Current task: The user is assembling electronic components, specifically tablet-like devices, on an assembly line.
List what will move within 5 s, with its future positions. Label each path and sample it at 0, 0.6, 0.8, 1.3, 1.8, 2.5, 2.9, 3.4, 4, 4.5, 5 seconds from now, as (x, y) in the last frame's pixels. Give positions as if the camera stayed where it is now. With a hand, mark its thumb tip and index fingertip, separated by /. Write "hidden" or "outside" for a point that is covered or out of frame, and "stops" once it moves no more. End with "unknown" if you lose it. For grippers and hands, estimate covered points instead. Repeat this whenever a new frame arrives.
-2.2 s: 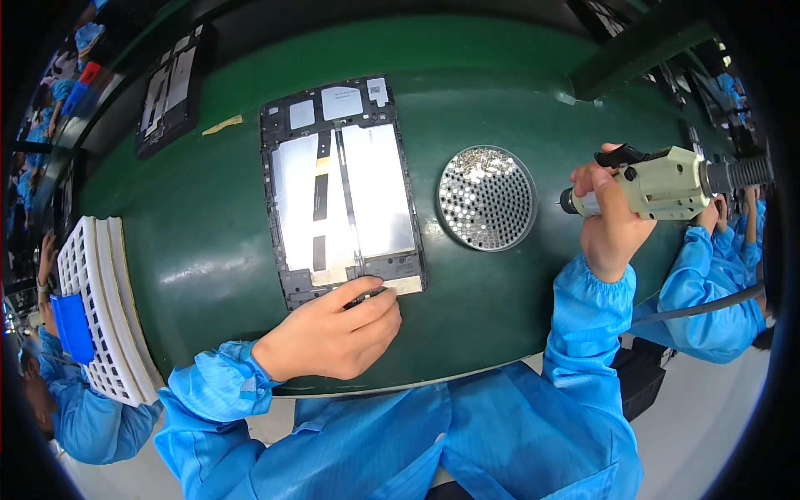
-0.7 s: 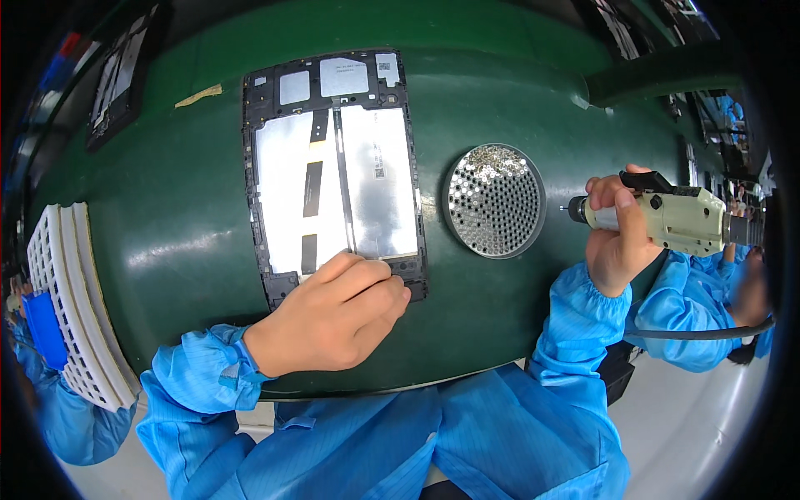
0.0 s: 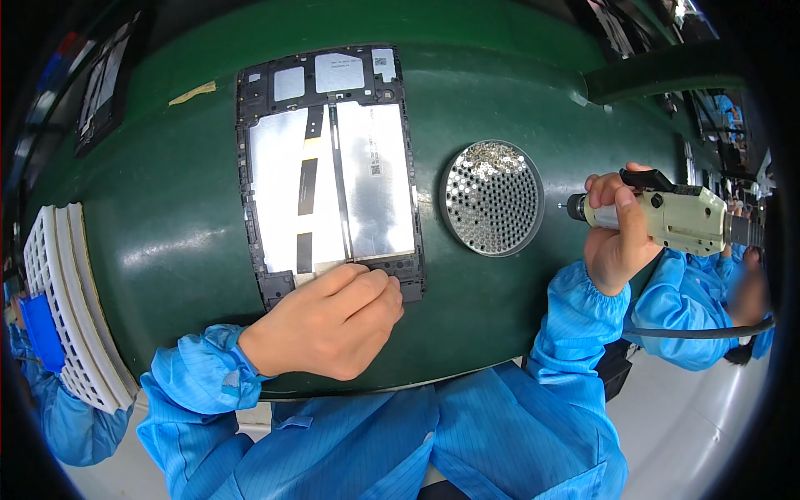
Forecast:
pale green electric screwdriver: (669, 216) (672, 210) (675, 202) (596, 327) (572, 306) (625, 199) (608, 183) (607, 187) (519, 303) (493, 326) (584, 341)
black and silver tablet chassis: (329, 175) (332, 173) (334, 162) (336, 148) (332, 149) (335, 143) (335, 141) (333, 142) (332, 143) (324, 146) (327, 148)
left hand: (383, 315)/(388, 301) (368, 313)/(385, 291) (383, 296)/(407, 270) (402, 281)/(421, 254) (408, 275)/(419, 251) (397, 281)/(417, 255) (397, 277)/(417, 254) (399, 283)/(400, 269) (388, 293)/(392, 278) (387, 298)/(387, 277) (399, 284)/(398, 267)
right hand: (623, 196)/(632, 162) (627, 184)/(638, 154) (630, 177)/(639, 149) (521, 324)/(555, 260) (500, 309)/(527, 253) (566, 188)/(598, 136) (534, 180)/(566, 130) (529, 184)/(564, 132) (443, 333)/(486, 277) (414, 334)/(446, 288) (498, 342)/(556, 294)

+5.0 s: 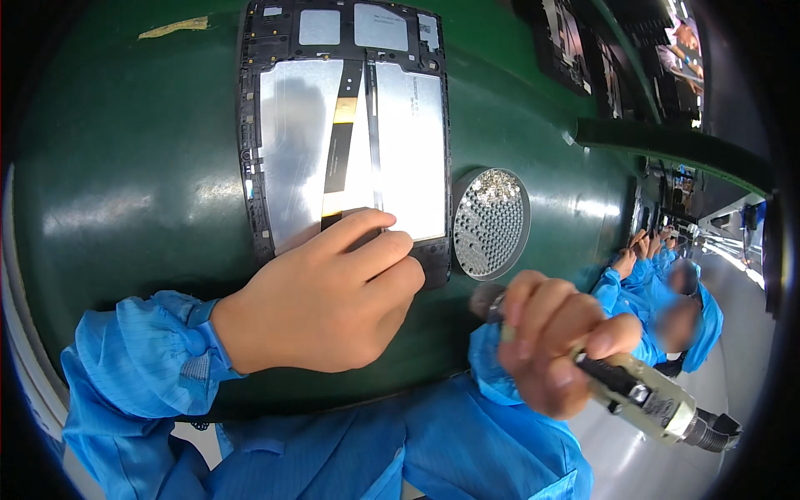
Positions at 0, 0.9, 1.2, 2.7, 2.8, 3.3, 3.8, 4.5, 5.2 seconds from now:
pale green electric screwdriver: (612, 377) (634, 297) (631, 294) (629, 266) (624, 261) (621, 256) (636, 261) (639, 290) (623, 268)
black and silver tablet chassis: (348, 140) (346, 143) (345, 139) outside stops
black and silver tablet chassis: hidden (568, 65) (568, 65) (571, 2) outside (616, 13) (367, 187) (351, 170) (320, 150)
left hand: (395, 303)/(399, 286) (367, 307)/(378, 298) (368, 306)/(381, 299) (504, 57)/(523, 19) (502, 47)/(519, 10) outside (298, 311)/(301, 260) (368, 318)/(387, 307) (380, 311)/(400, 289)
right hand: (534, 376)/(598, 345) (601, 286)/(632, 247) (600, 282)/(631, 251) (597, 235)/(619, 224) (594, 230)/(615, 222) (592, 228)/(612, 219) (607, 229)/(630, 210) (613, 279)/(626, 232) (568, 249)/(595, 218)

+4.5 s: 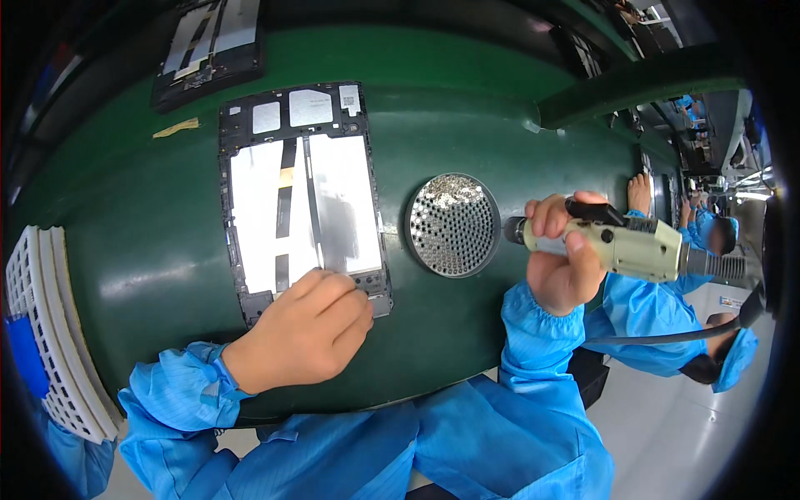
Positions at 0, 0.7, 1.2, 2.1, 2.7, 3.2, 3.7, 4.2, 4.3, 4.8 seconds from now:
pale green electric screwdriver: (615, 244) (558, 220) (555, 228) (515, 319) (502, 314) (557, 215) (546, 199) (567, 242) (550, 278) (447, 335)
black and silver tablet chassis: (302, 206) (300, 199) (301, 193) stops
left hand: (356, 325)/(365, 312) (364, 318)/(376, 297) (371, 305)/(384, 283) (374, 304)/(381, 281) (379, 296)/(375, 276) (375, 300)/(385, 279) (374, 299)/(384, 280) (354, 311)/(358, 297) (350, 311)/(355, 298) (354, 309)/(351, 295)
right hand: (576, 241)/(583, 189) (499, 222)/(520, 184) (493, 223)/(519, 187) (453, 326)/(481, 285) (432, 325)/(451, 279) (512, 210)/(533, 162) (482, 194)/(502, 150) (526, 227)/(556, 169) (519, 285)/(560, 216) (392, 342)/(408, 300)

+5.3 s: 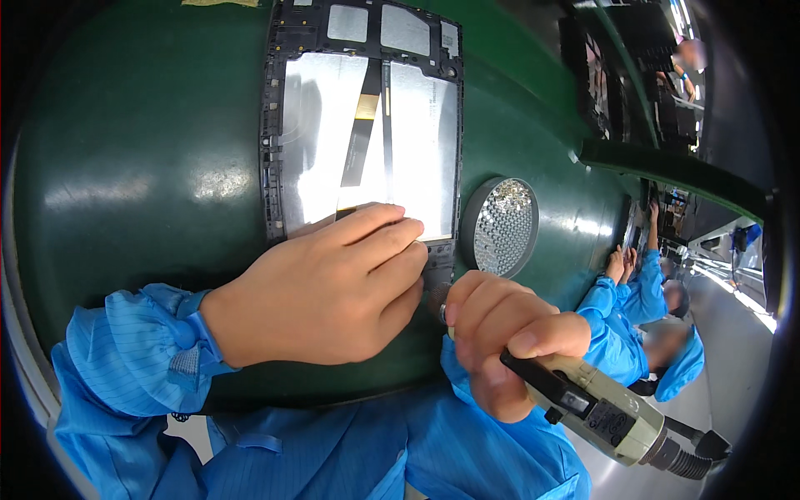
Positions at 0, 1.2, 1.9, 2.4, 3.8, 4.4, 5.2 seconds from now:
pale green electric screwdriver: (578, 395) (626, 334) (635, 313) (627, 282) (620, 265) (618, 264) (620, 254)
black and silver tablet chassis: (364, 144) (401, 148) (411, 138) outside outside stops
black and silver tablet chassis: hidden (608, 71) (608, 71) (608, 71) (367, 200) hidden (383, 282)
left hand: (385, 296)/(399, 274) (364, 305)/(383, 288) (338, 307)/(381, 258) outside (262, 313)/(280, 314) (67, 146)/(58, 86) (313, 363)/(331, 352)
right hand: (480, 372)/(528, 341) (581, 319)/(615, 288) (598, 291)/(625, 268) (595, 256)/(620, 236) (599, 252)/(611, 224) (599, 253)/(606, 224) (601, 246)/(610, 216)

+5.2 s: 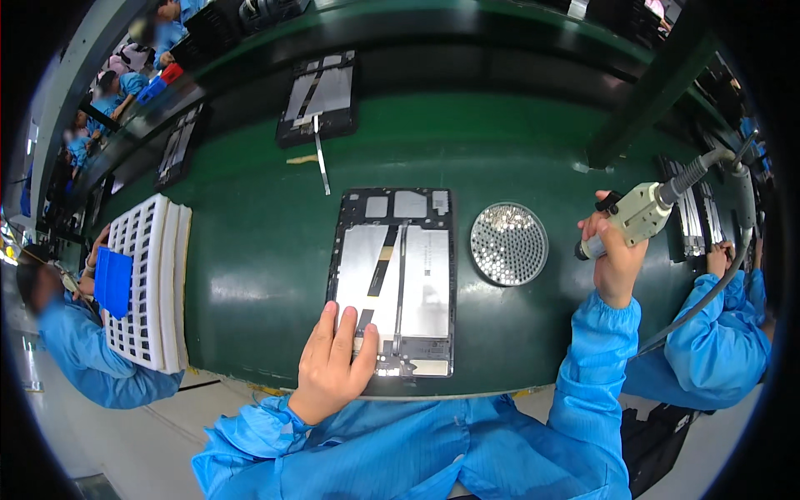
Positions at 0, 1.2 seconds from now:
black and silver tablet chassis: (394, 281) (403, 248)
left hand: (364, 345)/(370, 331) (394, 349)/(410, 313)

